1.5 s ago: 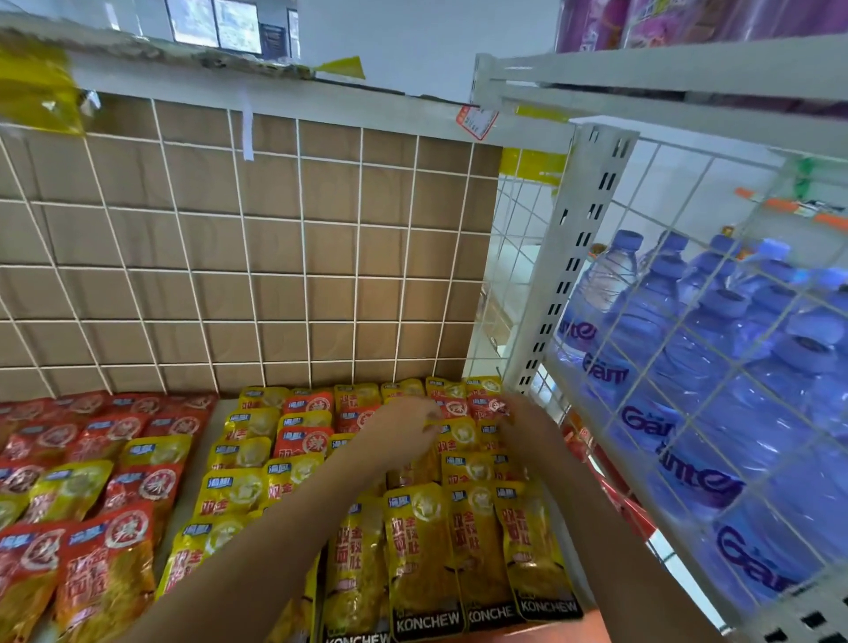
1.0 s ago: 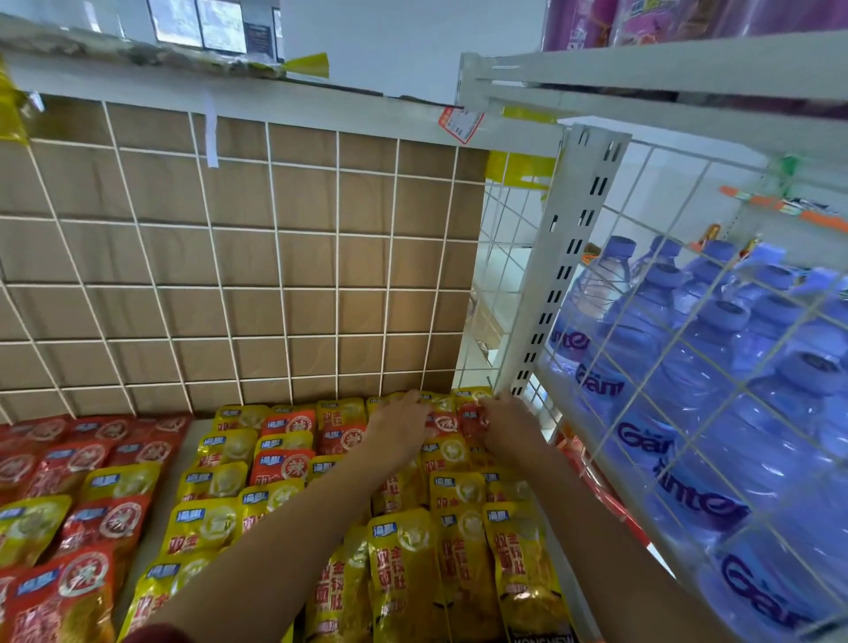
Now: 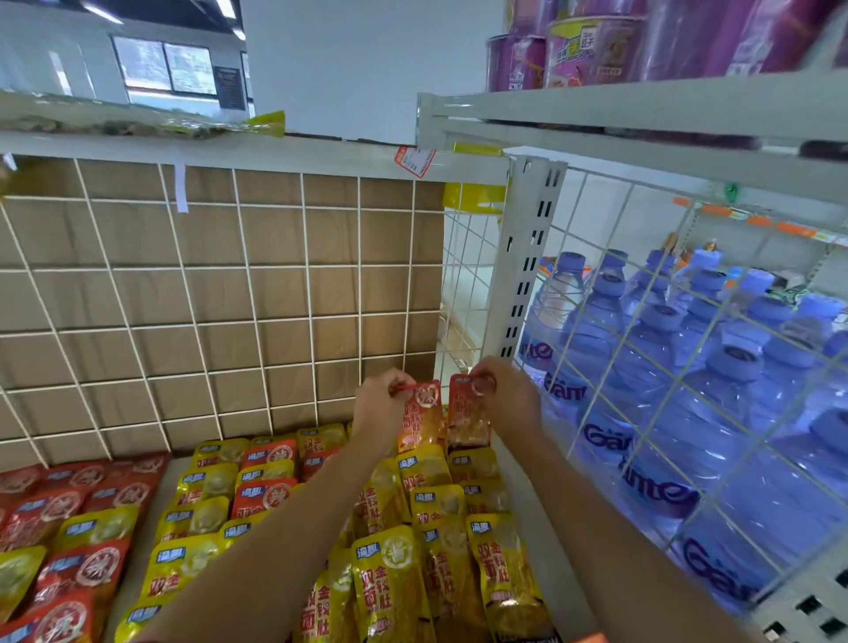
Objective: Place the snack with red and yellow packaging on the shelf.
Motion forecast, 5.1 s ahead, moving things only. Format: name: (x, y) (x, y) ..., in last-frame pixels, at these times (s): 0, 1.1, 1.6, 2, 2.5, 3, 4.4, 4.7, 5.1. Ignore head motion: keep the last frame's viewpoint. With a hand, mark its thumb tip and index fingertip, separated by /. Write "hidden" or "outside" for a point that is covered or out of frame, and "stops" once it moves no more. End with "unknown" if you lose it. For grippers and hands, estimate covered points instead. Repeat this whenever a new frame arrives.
red Konchew snack packet: (420, 416) (266, 592) outside outside outside outside outside stops
red Konchew snack packet: (468, 411) (506, 572) (431, 627) outside outside outside outside stops
yellow Konchew snack packet: (13, 578) (13, 578) (13, 578) (13, 578) (13, 578) (13, 578) (13, 578) (2, 584) outside
left hand: (407, 388)/(416, 385) (252, 528)/(269, 519) outside outside outside outside outside outside outside
right hand: (481, 380)/(471, 377) (506, 495)/(495, 495) (424, 529)/(413, 532) (278, 536)/(244, 551) (34, 598)/outside (43, 604)/(36, 593) outside/(29, 517) outside/(23, 529) outside

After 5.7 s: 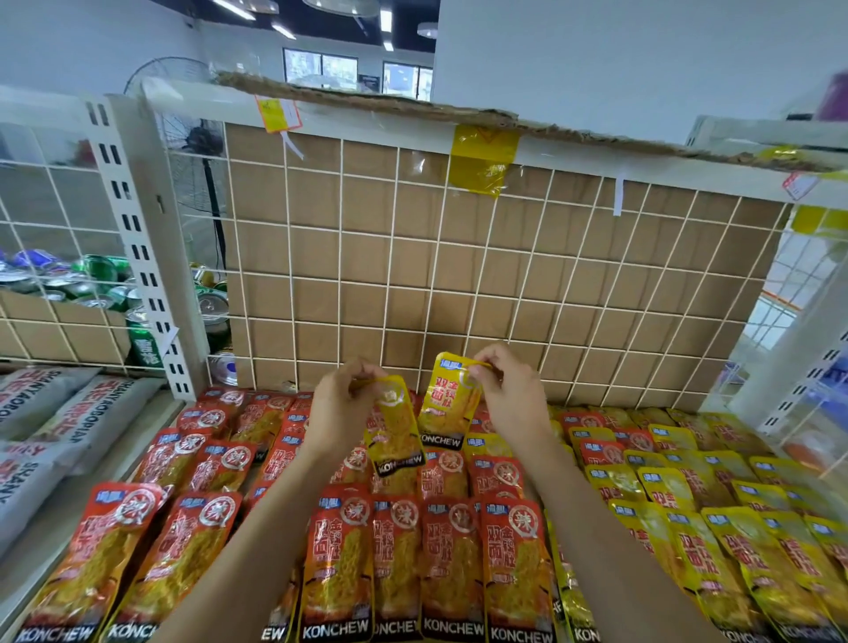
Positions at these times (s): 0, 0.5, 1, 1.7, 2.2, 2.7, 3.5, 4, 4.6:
yellow Konchew snack packet: (394, 427) (382, 433) (487, 488) (655, 542) (708, 567) (697, 571) (636, 561) stops
yellow Konchew snack packet: (449, 400) (535, 447) (688, 533) outside (836, 571) (822, 576) (751, 567) stops
red Konchew snack packet: (600, 453) (600, 453) (600, 453) (600, 453) (600, 453) (600, 453) (600, 453) (602, 453) (607, 434)
red Konchew snack packet: (635, 439) (635, 439) (635, 439) (635, 439) (635, 439) (635, 439) (635, 439) (622, 439) (637, 419)
left hand: (380, 385)/(386, 384) (374, 376)/(382, 376) (484, 427)/(492, 426) (639, 469)/(662, 467) (692, 493)/(719, 495) (687, 494)/(696, 490) (611, 449)/(596, 415) (605, 451)/(592, 432) (597, 423)/(601, 420)
right hand: (471, 364)/(471, 366) (550, 396)/(552, 395) (701, 481)/(712, 474) outside (813, 502)/(812, 506) (795, 511)/(788, 504) (677, 442)/(660, 421) (636, 440)/(623, 419) (652, 392)/(650, 392)

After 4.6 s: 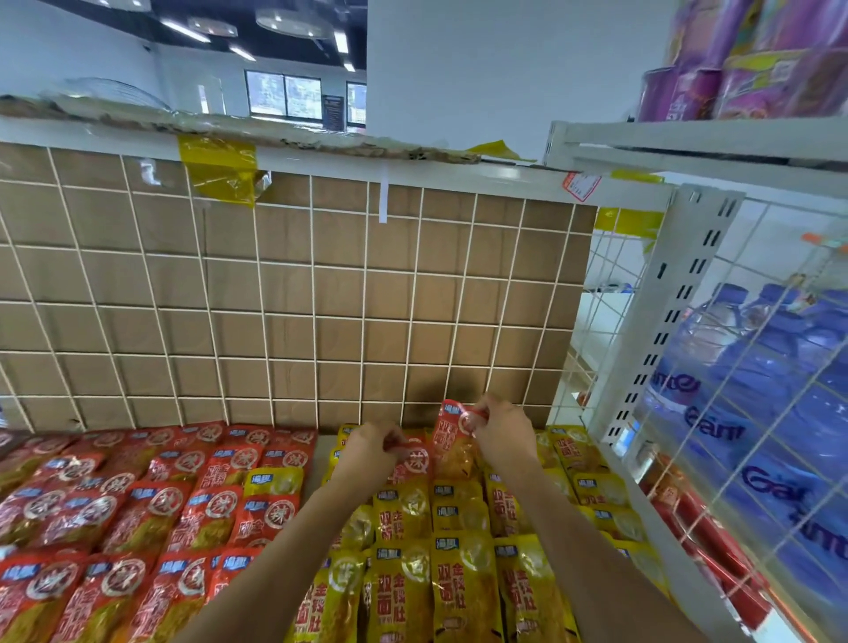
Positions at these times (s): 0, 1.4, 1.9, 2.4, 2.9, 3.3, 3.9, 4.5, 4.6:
red Konchew snack packet: (412, 459) (225, 604) outside outside outside (70, 629) (86, 632) stops
red Konchew snack packet: (454, 439) (454, 545) (296, 577) (154, 600) (156, 622) (166, 631) stops
left hand: (406, 447)/(407, 443) (233, 506)/(222, 517) outside outside (52, 509)/(37, 512) (116, 531)/(107, 525) (119, 538)/(126, 521) (213, 476)/(230, 449) (240, 470)/(253, 447)
right hand: (470, 409)/(473, 409) (465, 476)/(463, 481) (317, 496)/(308, 506) (194, 516)/(172, 524) (198, 530)/(185, 531) (189, 534)/(196, 533) (200, 536)/(217, 506) (394, 526)/(404, 497) (425, 524)/(432, 499)

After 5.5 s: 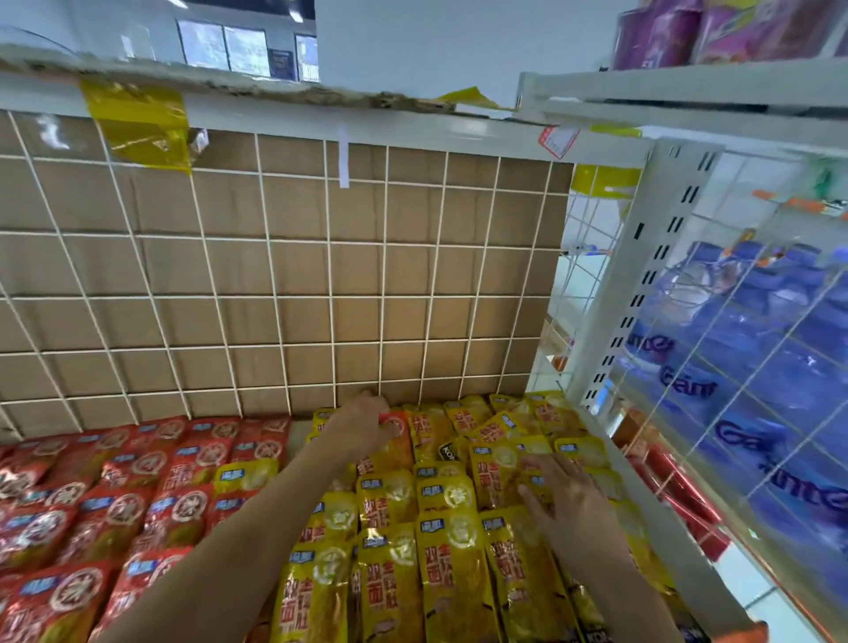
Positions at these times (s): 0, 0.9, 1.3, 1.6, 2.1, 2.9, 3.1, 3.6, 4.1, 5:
red Konchew snack packet: (387, 443) (412, 391) (355, 450) (228, 547) outside outside outside outside stops
yellow Konchew snack packet: (245, 476) (245, 476) (245, 476) (245, 476) (245, 476) (245, 476) (245, 476) (245, 476) (243, 475) (272, 424)
left hand: (400, 422)/(387, 415) (401, 357)/(409, 355) (344, 389)/(354, 393) (224, 469)/(231, 479) outside outside/(10, 551) (1, 554)/(23, 517) (186, 595)/(212, 501) (175, 607)/(227, 506) (136, 619)/(224, 504)
right hand: (518, 493)/(518, 467) (516, 486)/(516, 467) (498, 496)/(499, 472) (456, 500)/(449, 463) (324, 526)/(323, 493) (212, 526)/(229, 482) (217, 513)/(236, 475) (243, 471)/(255, 437) (253, 453)/(261, 445) (314, 380)/(315, 374)

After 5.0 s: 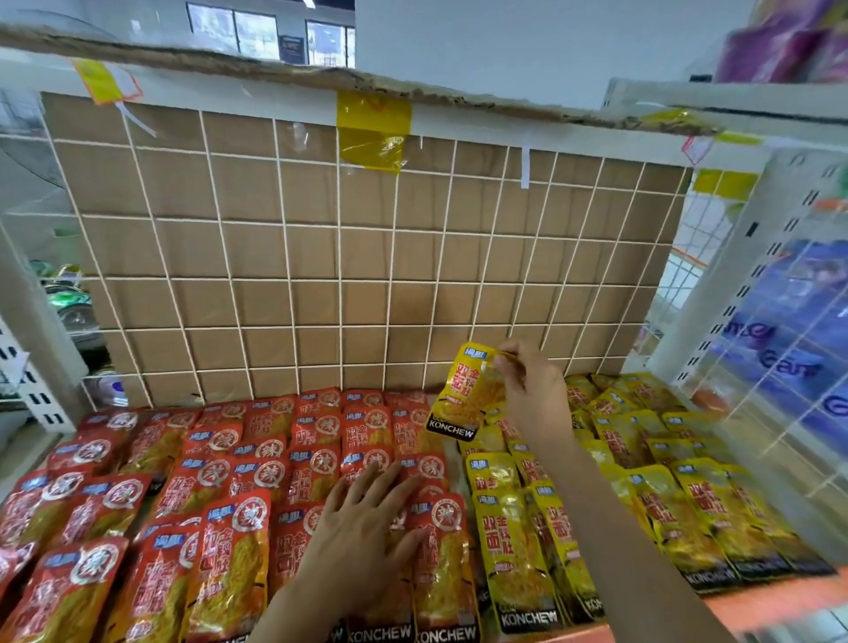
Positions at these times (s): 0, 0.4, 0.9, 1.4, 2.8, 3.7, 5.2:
yellow Konchew snack packet: (466, 391) (573, 439) (674, 524) (670, 539) hidden hidden hidden
left hand: (422, 535)/(420, 458) (439, 518)/(419, 449) (520, 508)/(475, 454) (507, 493)/(467, 469) outside outside (35, 521)/(69, 452)
right hand: (498, 355)/(495, 350) (596, 392)/(592, 390) (658, 460)/(651, 455) (649, 486)/(647, 458) (262, 529)/(294, 476) (176, 485)/(198, 431) (113, 479)/(114, 471)

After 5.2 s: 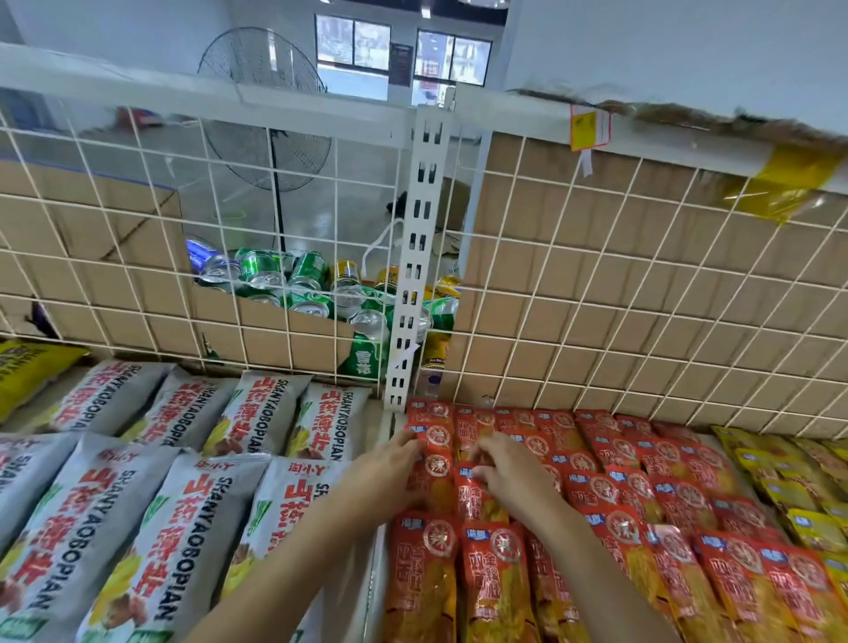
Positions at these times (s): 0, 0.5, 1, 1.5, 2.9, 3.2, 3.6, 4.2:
red Konchew snack packet: (420, 581) (420, 581) (420, 581) (420, 581) (430, 581) (441, 566) (448, 572) (442, 585)
left hand: (437, 492)/(434, 434) (432, 453)/(433, 428) (436, 461)/(440, 418) (435, 458)/(423, 417) (409, 505)/(412, 461) (403, 509)/(416, 476) (407, 475)/(419, 460) (420, 489)/(413, 461)
right hand: (467, 465)/(463, 458) (463, 444)/(461, 414) (454, 427)/(436, 401) (449, 419)/(437, 401) (440, 499)/(443, 505) (457, 487)/(457, 494) (466, 495)/(464, 500) (452, 507)/(455, 512)

